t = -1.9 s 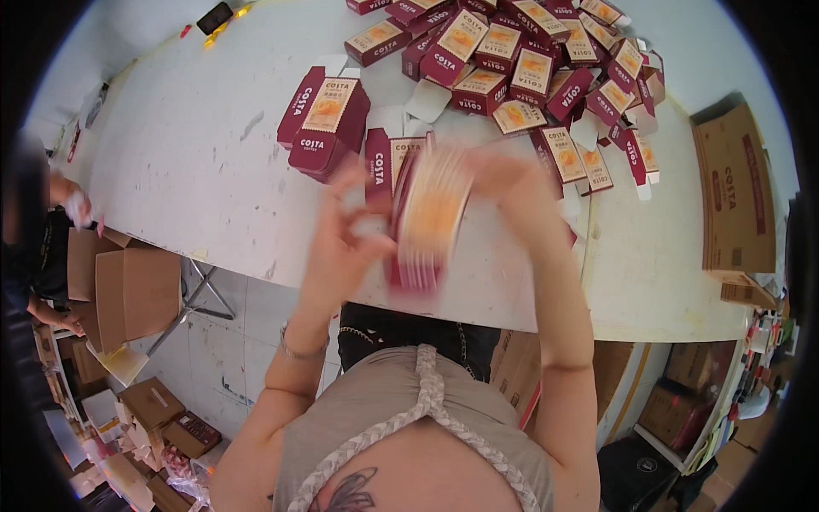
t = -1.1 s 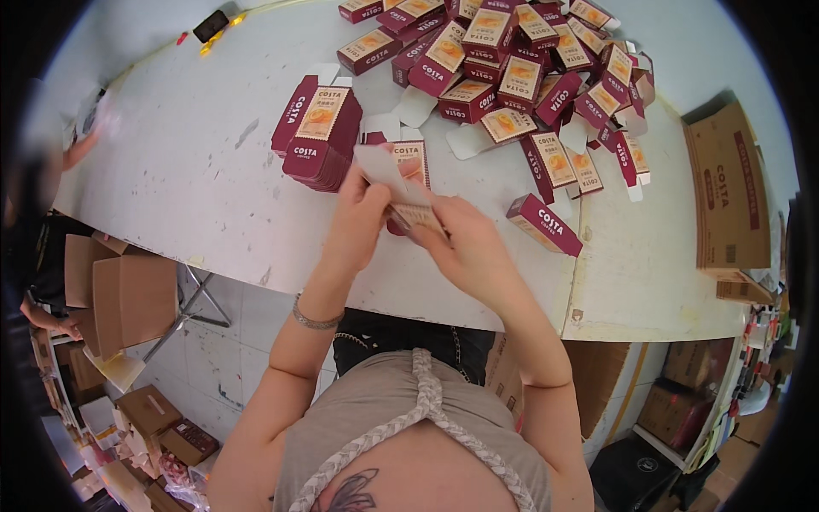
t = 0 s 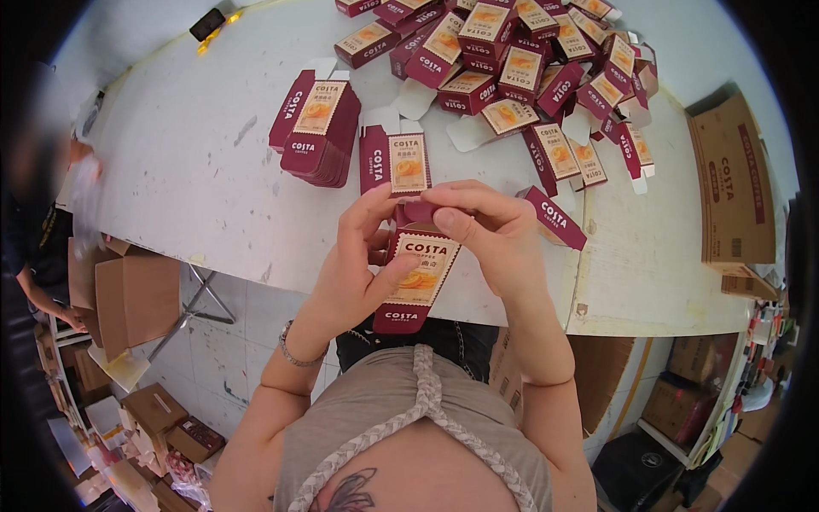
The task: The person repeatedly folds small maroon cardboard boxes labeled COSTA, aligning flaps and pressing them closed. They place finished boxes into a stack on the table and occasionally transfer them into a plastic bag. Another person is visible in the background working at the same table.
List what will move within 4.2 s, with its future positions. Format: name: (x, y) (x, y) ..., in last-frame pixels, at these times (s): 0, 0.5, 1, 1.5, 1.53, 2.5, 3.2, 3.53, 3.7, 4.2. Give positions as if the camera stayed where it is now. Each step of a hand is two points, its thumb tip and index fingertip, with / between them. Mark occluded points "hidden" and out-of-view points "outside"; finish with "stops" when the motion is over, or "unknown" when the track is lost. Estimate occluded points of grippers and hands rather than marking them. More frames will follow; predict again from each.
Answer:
maroon COSTA box: (417, 266) (499, 28) (485, 47) stops
maroon COSTA box: (397, 161) (397, 161) (389, 209) (427, 215) (431, 217) (403, 249) hidden hidden hidden hidden
left hand: (411, 253)/(391, 201) (310, 196)/(292, 155) (361, 163)/(368, 147) (419, 213)/(396, 147) (430, 224)/(389, 149) (416, 256)/(390, 193) (306, 301)/(287, 290) (273, 305)/(259, 301) (251, 295)/(241, 290) (275, 281)/(269, 278)
right hand: (439, 217)/(428, 192) (460, 126)/(470, 107) (422, 229)/(418, 208) (411, 202)/(462, 136) (416, 197)/(468, 135) (424, 218)/(408, 190) (342, 263)/(322, 259) (252, 266)/(239, 265) (229, 253)/(209, 259) (277, 236)/(278, 229)

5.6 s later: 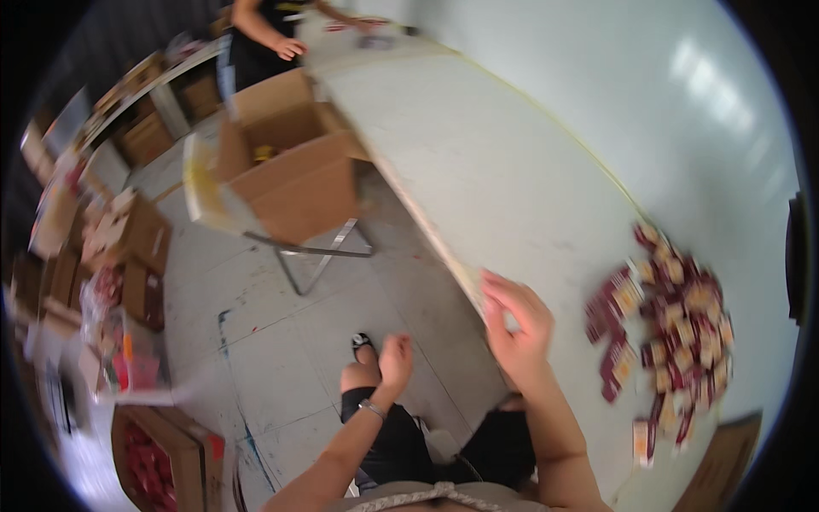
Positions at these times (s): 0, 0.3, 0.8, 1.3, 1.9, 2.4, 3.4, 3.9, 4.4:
maroon COSTA box: (618, 366) (618, 366) (620, 366) (631, 398) (611, 425) (602, 445) hidden hidden hidden
maroon COSTA box: hidden hidden hidden (628, 379) (628, 379) (628, 379) (622, 377) (642, 394) (639, 421)
left hand: (403, 341)/(402, 341) (572, 311)/(582, 302) (607, 351)/(601, 326) (631, 380)/(635, 358) (629, 404)/(632, 367) (611, 435)/(617, 409) (608, 374)/(606, 354) (627, 376)/(628, 362) (627, 411)/(630, 387)
right hand: (492, 296)/(490, 281) (625, 383)/(630, 376) (616, 377)/(635, 360) (615, 426)/(635, 400) (612, 419)/(629, 395) (630, 422)/(633, 415) (612, 378)/(632, 372) (610, 409)/(635, 382) (636, 399)/(639, 392)

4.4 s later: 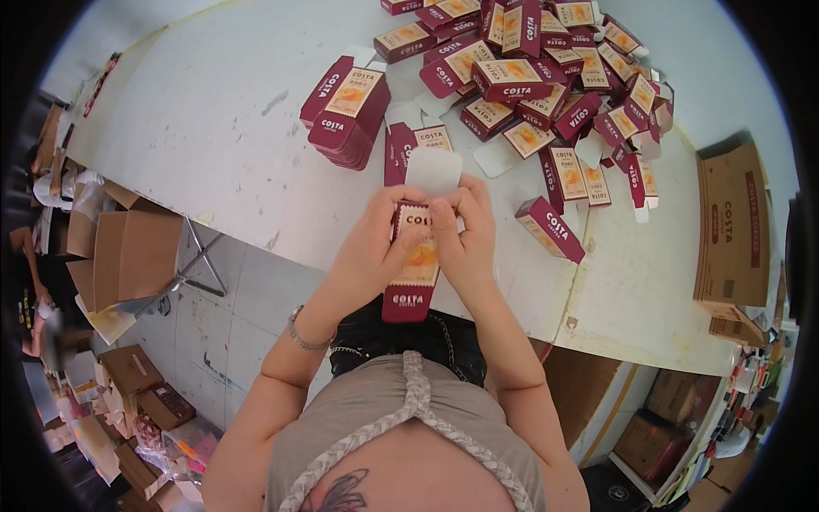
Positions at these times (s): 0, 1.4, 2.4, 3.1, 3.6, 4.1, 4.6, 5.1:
maroon COSTA box: (416, 145) (407, 168) (438, 253) (416, 259) hidden hidden hidden hidden
maroon COSTA box: hidden (425, 157) (425, 157) (425, 157) (423, 163) (429, 214) (435, 245) (416, 267)
left hand: (424, 230)/(413, 194) (381, 143)/(387, 136) (448, 233)/(432, 189) (425, 249)/(412, 205) (383, 186)/(369, 157) (409, 172)/(419, 147) (444, 241)/(422, 173) (432, 253)/(399, 198)
right hand: (432, 205)/(443, 188) (439, 218)/(433, 192) (462, 193)/(457, 183) (440, 235)/(429, 204) (424, 167)/(457, 137) (416, 235)/(427, 177) (426, 213)/(459, 175) (442, 209)/(435, 194)

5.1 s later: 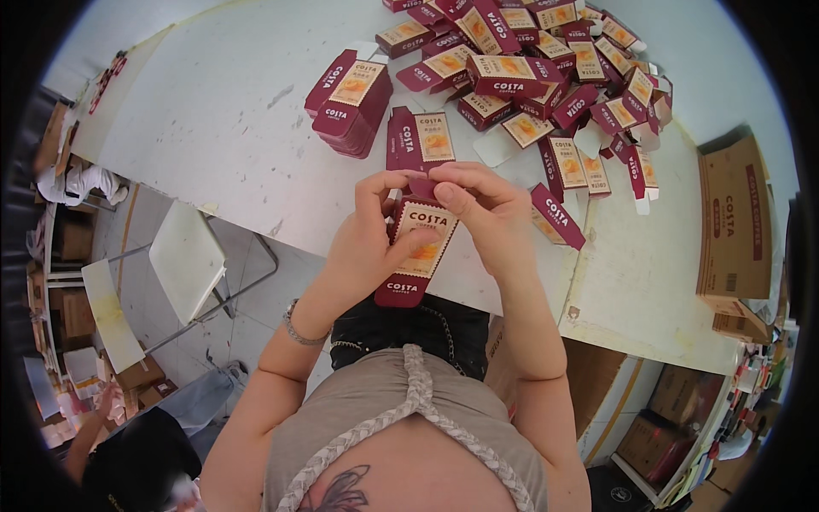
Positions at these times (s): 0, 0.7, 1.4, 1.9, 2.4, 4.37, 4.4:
pile of maroon COSTA boxes: (544, 79) (541, 46) (467, 36) (417, 14) (425, 35) (447, 12) (438, 15)
maroon COSTA box: (555, 215) (555, 215) (555, 215) (555, 215) (555, 215) (576, 179) (575, 178)
left hand: (433, 232)/(402, 178) (452, 67)/outside (435, 45)/(443, 15) (408, 23)/outside (393, 27)/outside outside outside
right hand: (444, 188)/(437, 174) (625, 110)/(655, 106) (574, 53)/(570, 53) outside (519, 8)/(525, 13) (537, 216)/(580, 186) (518, 225)/(561, 182)

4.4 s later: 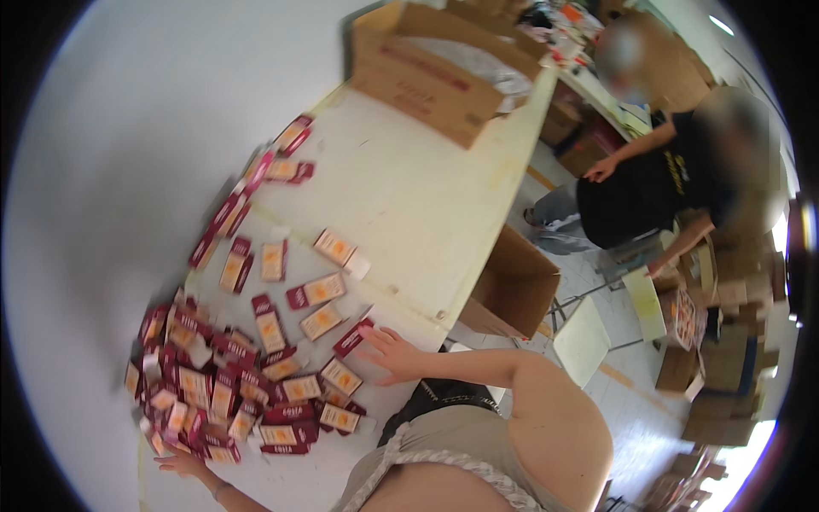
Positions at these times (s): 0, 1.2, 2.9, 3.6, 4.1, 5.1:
pile of maroon COSTA boxes: (224, 378) (266, 266) (271, 256) stops
maroon COSTA box: (354, 337) (390, 271) stops
large brown COSTA carton: (438, 70) (438, 70) (411, 96) (408, 99) (411, 154) (400, 163)
clear plastic bag: (473, 64) (473, 64) (473, 64) (420, 110) (443, 140) (443, 134)
heap of small sachets: hidden hidden hidden (418, 110) (426, 155) (418, 152)
left hand: (169, 437)/(154, 450) (199, 333)/(201, 331) (201, 371)/(185, 374) (360, 172)/(337, 165) (356, 189)/(350, 183) (383, 190)/(383, 191)
right hand: (378, 382)/(357, 352) (342, 266)/(336, 235) (436, 156)/(439, 146) (425, 172)/(424, 160) (416, 249)/(420, 219) (432, 85)/(444, 64)

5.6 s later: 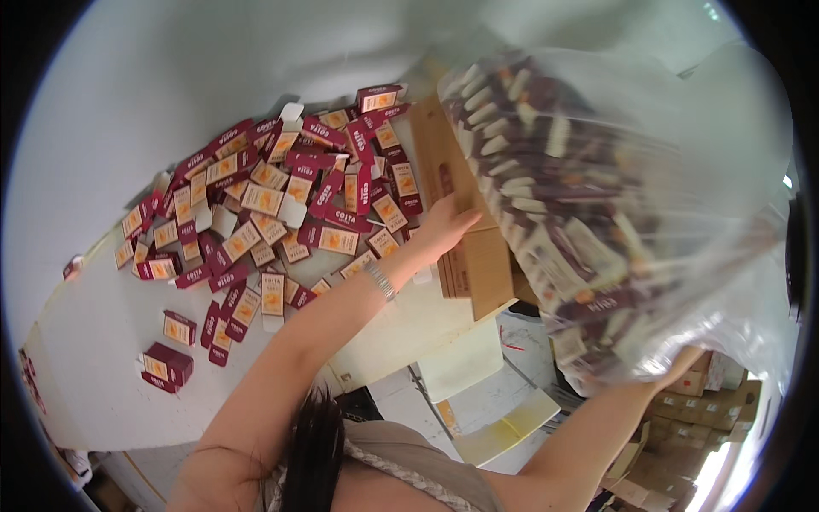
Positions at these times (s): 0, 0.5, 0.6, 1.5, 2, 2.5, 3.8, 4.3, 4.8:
large brown COSTA carton: (467, 211) (275, 269) (185, 263) hidden hidden hidden hidden hidden hidden
clear plastic bag: (595, 218) (602, 242) (583, 288) (478, 168) (478, 148) (474, 176) (524, 108) (479, 96) (194, 249)
heap of small sachets: (557, 198) (551, 220) (525, 268) (466, 167) (455, 141) (457, 191) (488, 116) (493, 175) (493, 175)
left hand: (479, 214)/(478, 208) (126, 325)/(123, 262) (77, 419)/(62, 390) outside (375, 186)/(384, 151) (403, 147)/(415, 119) outside outside (192, 289)/(198, 269)
right hand: (657, 273)/(668, 262) (679, 327)/(686, 316) (683, 303)/(689, 294) (540, 173)/(554, 165) (497, 212)/(492, 205) (467, 273)/(490, 264) (627, 46)/(620, 46) (585, 14)/outside (208, 247)/(212, 202)

